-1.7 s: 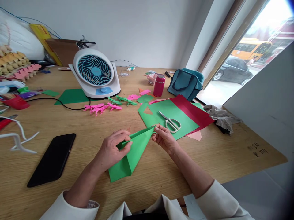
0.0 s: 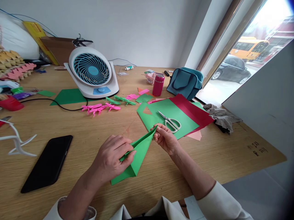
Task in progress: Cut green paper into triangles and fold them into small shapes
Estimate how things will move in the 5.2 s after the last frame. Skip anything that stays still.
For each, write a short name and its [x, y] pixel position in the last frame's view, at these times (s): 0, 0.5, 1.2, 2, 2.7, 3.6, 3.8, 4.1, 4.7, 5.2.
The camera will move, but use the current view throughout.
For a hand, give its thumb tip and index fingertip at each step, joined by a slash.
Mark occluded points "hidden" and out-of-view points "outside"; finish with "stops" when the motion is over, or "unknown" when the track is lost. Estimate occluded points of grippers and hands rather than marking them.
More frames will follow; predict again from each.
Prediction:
folded green paper: [137, 155] [137, 155] [137, 156] [126, 151] [123, 163] [123, 164] [122, 156] [116, 161] [114, 163] [114, 163]
left hand: [132, 149]/[132, 154] [132, 150]/[131, 154] [131, 148]/[131, 152] [123, 140]/[122, 143] [125, 149]/[122, 150] [128, 151]/[130, 154] [135, 160]/[137, 153] [143, 171]/[143, 153] [150, 178]/[144, 152] [150, 178]/[144, 152]
right hand: [157, 127]/[156, 127] [158, 127]/[157, 127] [158, 126]/[157, 127] [152, 134]/[152, 134] [155, 147]/[149, 150] [155, 148]/[148, 151] [154, 149]/[147, 153] [155, 152]/[147, 156] [153, 157]/[148, 156] [154, 157]/[148, 155]

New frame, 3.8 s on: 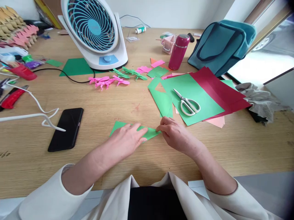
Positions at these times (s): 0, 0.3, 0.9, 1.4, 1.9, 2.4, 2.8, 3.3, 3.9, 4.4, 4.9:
folded green paper: [130, 133] [124, 137] [123, 139] [123, 139] [123, 139] [123, 140] [123, 140] [127, 140] [128, 142] stops
left hand: [143, 138]/[145, 132] [151, 149]/[152, 133] [157, 156]/[152, 132] [158, 156]/[153, 132] [159, 157]/[153, 132] [163, 157]/[151, 132] [159, 158]/[147, 135] [138, 176]/[126, 152] [131, 133]/[127, 123] [131, 136]/[125, 125] [124, 146]/[110, 132]
right hand: [164, 130]/[156, 133] [165, 134]/[156, 136] [163, 138]/[156, 136] [163, 138]/[157, 136] [161, 140]/[155, 135] [158, 152]/[153, 137] [158, 154]/[154, 137] [157, 149]/[159, 132] [158, 149]/[160, 132] [159, 148]/[160, 134] [154, 158]/[150, 143]

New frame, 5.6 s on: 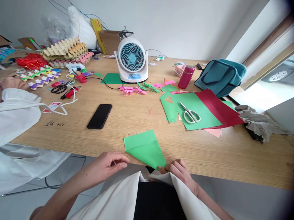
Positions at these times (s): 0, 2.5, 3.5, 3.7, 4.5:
folded green paper: [147, 149] [153, 110] [148, 112] [150, 109] [155, 106]
left hand: [128, 163]/[130, 165] [145, 104]/[143, 109] [139, 101]/[136, 101] [144, 105]/[142, 104] [145, 104]/[147, 101]
right hand: [164, 170]/[159, 167] [152, 115]/[157, 125] [150, 116]/[155, 130] [151, 115]/[153, 129] [155, 112]/[154, 125]

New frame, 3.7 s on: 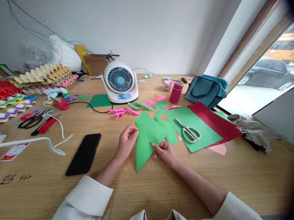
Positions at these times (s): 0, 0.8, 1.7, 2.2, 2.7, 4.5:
folded green paper: [147, 136] [153, 131] [154, 122] [141, 129] [149, 139] [145, 135]
left hand: [140, 132]/[137, 131] [142, 133]/[142, 127] [151, 140]/[153, 144] [129, 124]/[130, 124] [137, 128]/[138, 130] [141, 135]/[140, 128]
right hand: [150, 143]/[154, 159] [154, 139]/[155, 154] [147, 149]/[153, 154] [148, 159]/[155, 162] [153, 143]/[155, 151] [179, 151]/[171, 145]

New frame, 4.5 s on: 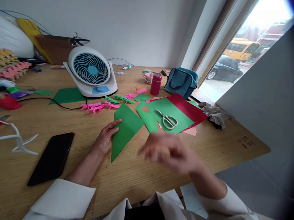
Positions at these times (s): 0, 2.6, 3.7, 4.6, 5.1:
folded green paper: [125, 127] [118, 131] [120, 132] [123, 133] [123, 134]
white-handled scissors: [167, 120] [148, 147] [148, 145] stops
right hand: [155, 137]/[149, 132] [143, 150]/[146, 156] [142, 149]/[146, 154] stops

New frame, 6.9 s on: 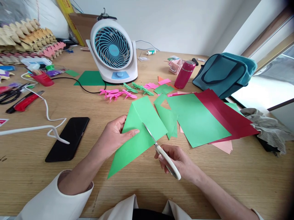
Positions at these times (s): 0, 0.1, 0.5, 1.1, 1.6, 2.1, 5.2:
folded green paper: [139, 133] [137, 135] [137, 136] [136, 137] [136, 137] [137, 140] hidden
right hand: [155, 156]/[157, 161] [155, 156]/[157, 161] [155, 155]/[156, 161] [155, 155]/[158, 162] [153, 156]/[155, 161] [153, 157]/[156, 161] [156, 161]/[164, 167]

